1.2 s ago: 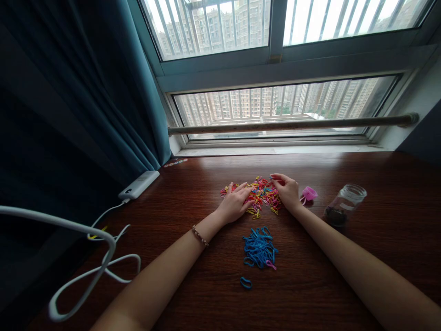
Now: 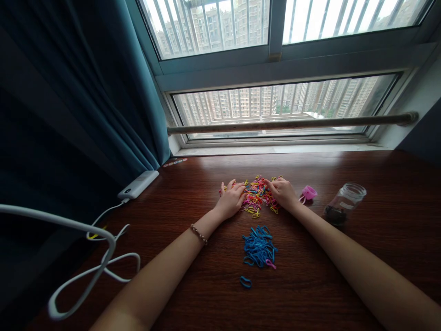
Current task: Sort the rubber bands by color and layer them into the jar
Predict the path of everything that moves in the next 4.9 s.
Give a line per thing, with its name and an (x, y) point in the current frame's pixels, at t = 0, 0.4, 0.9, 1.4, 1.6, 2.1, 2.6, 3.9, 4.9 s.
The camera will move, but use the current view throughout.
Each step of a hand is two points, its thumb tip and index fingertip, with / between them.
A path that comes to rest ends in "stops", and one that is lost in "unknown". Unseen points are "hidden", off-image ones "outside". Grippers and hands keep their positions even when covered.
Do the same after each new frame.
left hand: (246, 195)/(248, 190) (247, 195)/(248, 189) (240, 189)/(242, 186) (246, 195)/(250, 191) (241, 191)/(245, 189) (237, 187)/(241, 185) (240, 189)/(241, 188) (247, 194)/(251, 188) (259, 220)/(267, 220)
right hand: (266, 181)/(271, 195) (271, 177)/(266, 185) (274, 174)/(267, 180) (271, 177)/(266, 183) (268, 178)/(265, 180) (259, 187)/(258, 184) (263, 181)/(262, 184) (268, 178)/(268, 191) (260, 185)/(258, 192)

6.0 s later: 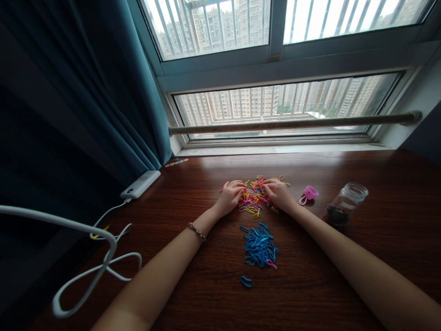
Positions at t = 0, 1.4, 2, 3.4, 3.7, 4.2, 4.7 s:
left hand: (244, 191)/(249, 191) (236, 181)/(234, 183) (271, 229)/(268, 232) (242, 193)/(240, 182) (247, 202)/(249, 187) (242, 179)/(244, 176) (237, 186)/(246, 185)
right hand: (263, 185)/(259, 191) (256, 197)/(255, 212) (262, 190)/(261, 196) (259, 194)/(260, 181) (257, 196)/(253, 195) (266, 172)/(263, 171) (271, 187)/(267, 189)

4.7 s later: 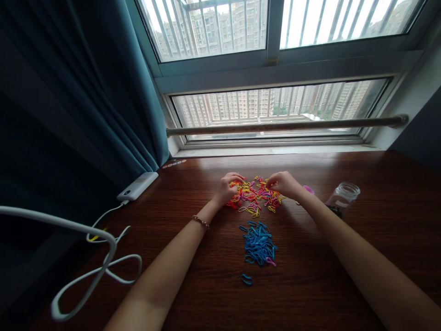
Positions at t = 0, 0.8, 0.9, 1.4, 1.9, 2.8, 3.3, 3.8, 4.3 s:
left hand: (236, 186)/(245, 186) (237, 194)/(236, 183) (239, 192)/(237, 188) (234, 180)/(236, 180) (241, 204)/(248, 184) (232, 172)/(236, 171) (229, 199)/(231, 183) (243, 187)/(245, 185) (237, 174)/(241, 170)
right hand: (269, 187)/(265, 190) (268, 188)/(268, 190) (267, 185)/(268, 186) (265, 226)/(260, 225) (259, 194)/(264, 180) (273, 168)/(271, 166) (266, 193)/(263, 183) (262, 190)/(260, 188) (269, 176)/(263, 173)

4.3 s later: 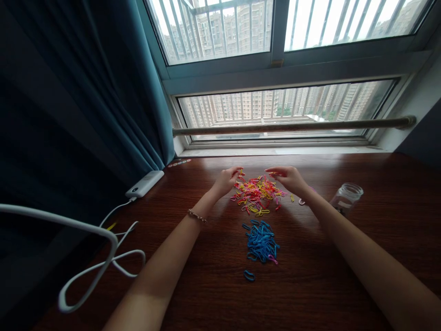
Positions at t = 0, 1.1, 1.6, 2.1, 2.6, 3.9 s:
left hand: (241, 173)/(245, 169) (250, 173)/(251, 175) (256, 211)/(255, 185) (254, 180)/(253, 174) (245, 180)/(249, 173) (256, 227)/(262, 214)
right hand: (273, 175)/(266, 172) (255, 176)/(252, 179) (266, 208)/(272, 188) (263, 181)/(260, 176) (271, 180)/(267, 176) (272, 238)/(264, 225)

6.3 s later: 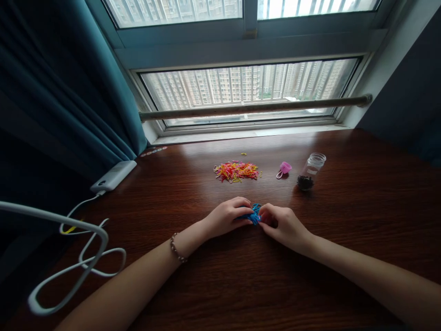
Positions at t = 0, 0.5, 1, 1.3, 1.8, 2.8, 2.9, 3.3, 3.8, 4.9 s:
clear glass jar: (311, 171) (311, 171) (311, 171) (311, 171) (301, 178) (279, 193) stops
pink rubber band: (263, 219) (257, 192) (278, 177) hidden hidden hidden hidden hidden hidden hidden
left hand: (251, 224)/(255, 216) (250, 222)/(256, 217) (246, 215)/(253, 211) (242, 205)/(245, 202) (244, 209)/(249, 204) (257, 181)/(258, 178) (262, 180)/(263, 178) (258, 186)/(260, 184) (260, 192)/(261, 186) (230, 230)/(246, 199)
right hand: (263, 224)/(260, 220) (255, 188)/(251, 189) (282, 183)/(279, 173) (302, 176)/(333, 156) unknown

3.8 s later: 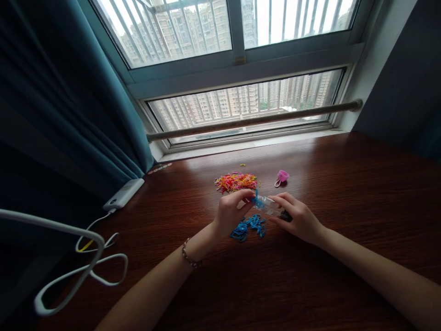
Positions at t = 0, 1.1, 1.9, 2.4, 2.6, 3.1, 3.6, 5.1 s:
clear glass jar: (274, 207) (274, 205) (274, 207) (272, 211) (272, 212) (272, 214) (273, 212) (217, 203)
pile of blue rubber bands: (248, 227) (245, 226) (247, 226) (247, 226) (247, 226) (247, 226) (247, 226) (239, 226)
left hand: (255, 202)/(256, 196) (230, 242)/(244, 209) (241, 215)/(242, 212) (247, 209)/(246, 204) (253, 214)/(251, 209) (255, 214)/(249, 207) (254, 208)/(256, 206) (228, 207)/(226, 196)
right hand: (273, 216)/(269, 198) (275, 214)/(272, 196) (274, 216)/(270, 197) (273, 220)/(267, 202) (272, 222)/(266, 203) (272, 223)/(265, 204) (272, 221)/(266, 203) (245, 226)/(241, 227)

